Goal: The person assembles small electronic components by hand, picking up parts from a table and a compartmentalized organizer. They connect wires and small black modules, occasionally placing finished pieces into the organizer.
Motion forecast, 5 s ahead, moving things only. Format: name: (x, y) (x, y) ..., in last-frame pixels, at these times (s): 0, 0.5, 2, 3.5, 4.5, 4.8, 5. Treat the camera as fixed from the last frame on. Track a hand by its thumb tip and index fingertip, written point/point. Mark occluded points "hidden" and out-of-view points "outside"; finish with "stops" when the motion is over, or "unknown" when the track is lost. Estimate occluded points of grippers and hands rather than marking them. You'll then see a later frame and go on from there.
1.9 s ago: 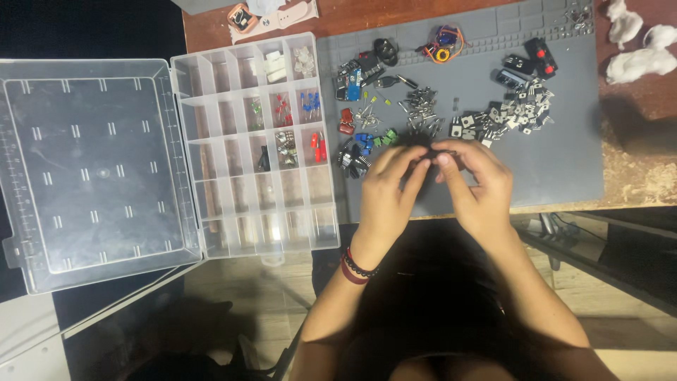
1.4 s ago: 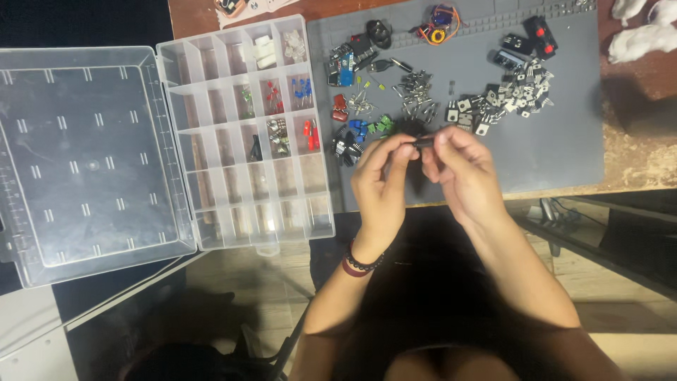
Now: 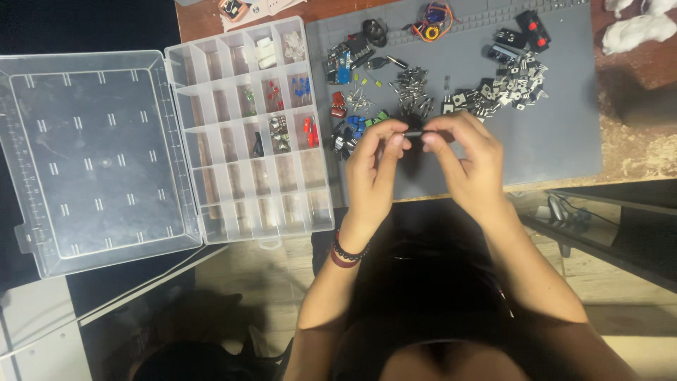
black-sleeved metal connector: (413, 134) (414, 134) (390, 149) (401, 144) (416, 136) (420, 141) (423, 139)
left hand: (395, 135)/(405, 126) (398, 134)/(405, 125) (395, 154)/(389, 145) (393, 143)/(403, 146) (399, 131)/(406, 125) (403, 135)/(417, 146) (406, 136)/(421, 150)
right hand: (427, 132)/(424, 130) (437, 123)/(429, 143) (400, 128)/(401, 139) (387, 152)/(388, 135) (419, 134)/(414, 128) (433, 128)/(418, 143) (440, 122)/(422, 148)

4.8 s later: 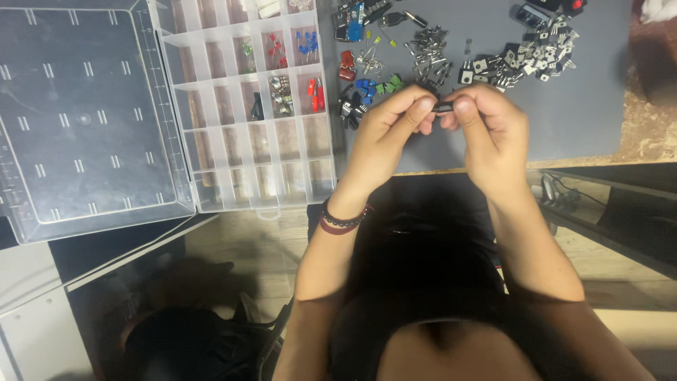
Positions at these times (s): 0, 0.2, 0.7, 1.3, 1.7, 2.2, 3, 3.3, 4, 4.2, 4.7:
black-sleeved metal connector: (443, 107) (447, 105) (434, 102) (428, 112) (416, 98) (406, 105) (407, 110) (410, 114) (413, 115) (409, 115) (421, 117)
left hand: (427, 99)/(440, 112) (430, 100)/(444, 117) (427, 105)/(417, 97) (411, 106)/(426, 110) (419, 107)/(422, 89) (387, 104)/(408, 101) (408, 120)/(412, 97) (397, 119)/(414, 103) (393, 104)/(408, 135) (389, 102)/(401, 143) (406, 114)/(408, 153)
right hand: (459, 92)/(439, 110) (467, 86)/(442, 116) (449, 95)/(450, 116) (448, 98)/(436, 138) (423, 103)/(422, 102) (411, 109)/(414, 89) (427, 99)/(426, 97) (431, 93)/(427, 108) (436, 99)/(422, 128) (421, 113)/(417, 108) (440, 103)/(428, 132)

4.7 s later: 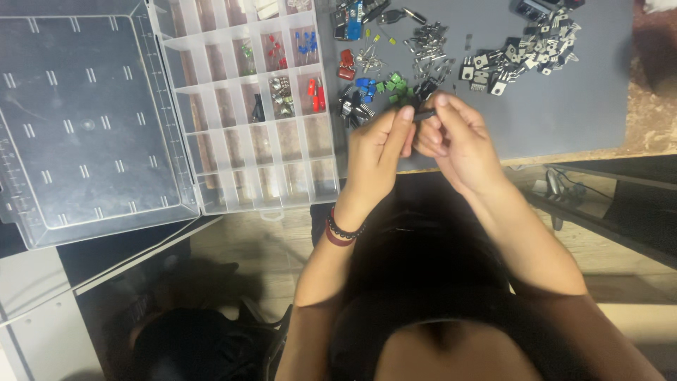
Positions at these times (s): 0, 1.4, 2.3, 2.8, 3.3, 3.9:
black-sleeved metal connector: (423, 114) (422, 104) (418, 110) (422, 107) (410, 111) (403, 111)
left hand: (408, 111)/(411, 151) (408, 117)/(424, 88) (412, 117)/(413, 106) (413, 116)/(413, 103) (409, 115)/(405, 105) (405, 116)/(402, 101)
right hand: (442, 99)/(431, 129) (432, 105)/(422, 113) (420, 107)/(422, 104) (421, 114)/(442, 87) (412, 111)/(420, 88) (402, 114)/(407, 103)

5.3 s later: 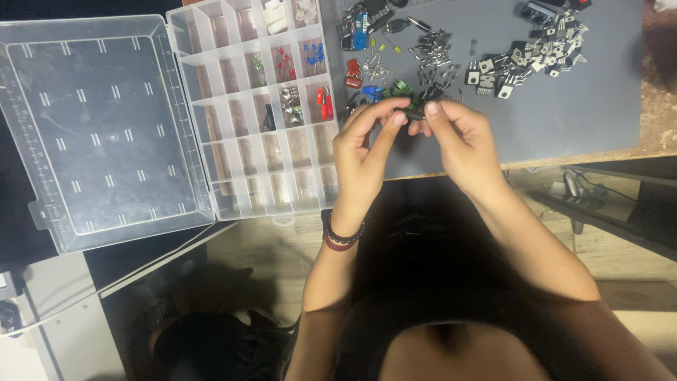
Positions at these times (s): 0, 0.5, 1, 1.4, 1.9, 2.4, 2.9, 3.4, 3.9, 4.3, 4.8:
black-sleeved metal connector: (415, 115) (416, 112) (386, 115) (322, 118) (243, 113) (264, 115) stops
black connector with gold tip: (420, 24) (420, 24) (420, 24) (420, 24) (420, 24) (420, 24) (420, 24) (420, 24) (430, 23) (423, 52) (432, 102)
left hand: (400, 114)/(405, 100) (401, 113)/(404, 100) (388, 118)/(388, 101) (330, 125)/(319, 112) (252, 118)/(239, 104) (260, 113)/(265, 101) (261, 124)/(264, 115) (258, 112)/(261, 96) (318, 127)/(322, 120) (363, 117)/(360, 97) (429, 110)/(430, 102)
right hand: (430, 104)/(425, 136) (412, 116)/(416, 104) (392, 116)/(377, 127) (357, 149)/(340, 149) (363, 159)/(360, 161) (372, 155)/(369, 154) (383, 152)/(378, 151) (438, 63)/(436, 61) (427, 24)/(426, 25) (430, 53)/(426, 56) (433, 100)/(436, 94)

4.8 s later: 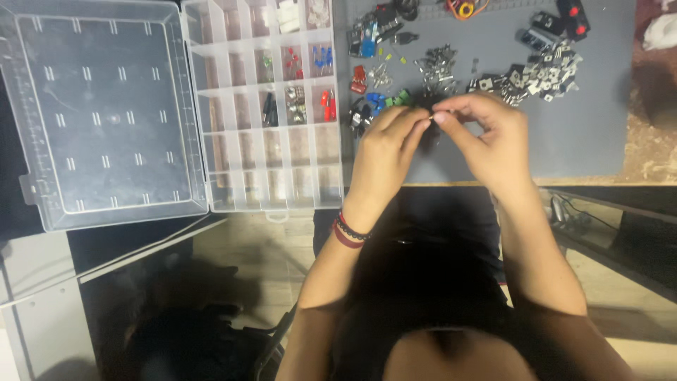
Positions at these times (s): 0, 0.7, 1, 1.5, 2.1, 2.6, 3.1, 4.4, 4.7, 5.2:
black connector with gold tip: (433, 114) (438, 123) (432, 127) (423, 124) (421, 125) (424, 125) (422, 125) (426, 122) (431, 116) (422, 128)
left hand: (429, 121)/(431, 114) (434, 129)/(434, 123) (425, 131)/(428, 125) (416, 128)/(417, 122) (413, 127)/(417, 125) (421, 129)/(419, 125) (418, 129)/(419, 122) (414, 126)/(415, 117) (423, 131)/(420, 104) (427, 134)/(429, 117)
right hand: (434, 113)/(437, 107) (443, 114)/(452, 140) (435, 124)/(436, 131) (431, 121)/(429, 117) (429, 122)/(424, 113) (427, 122)/(424, 115) (429, 122)/(429, 111) (421, 124)/(413, 126) (445, 114)/(427, 123) (432, 127)/(409, 141)

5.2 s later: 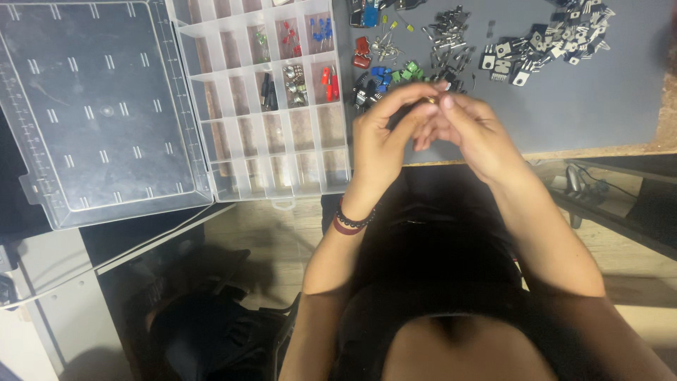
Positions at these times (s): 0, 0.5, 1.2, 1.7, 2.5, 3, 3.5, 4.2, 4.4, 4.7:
left hand: (440, 107)/(442, 88) (429, 109)/(435, 94) (421, 89)/(422, 117) (427, 94)/(421, 114) (416, 93)/(416, 108) (418, 92)/(419, 111) (418, 94)/(420, 109) (425, 105)/(425, 94) stops
right hand: (444, 99)/(418, 116) (444, 90)/(441, 108) (434, 100)/(439, 95) (438, 97)/(432, 108) (424, 113)/(430, 90) (429, 104)/(436, 96) (429, 98)/(435, 96) (437, 89)/(435, 113) (442, 92)/(433, 92) (434, 97)/(434, 98)

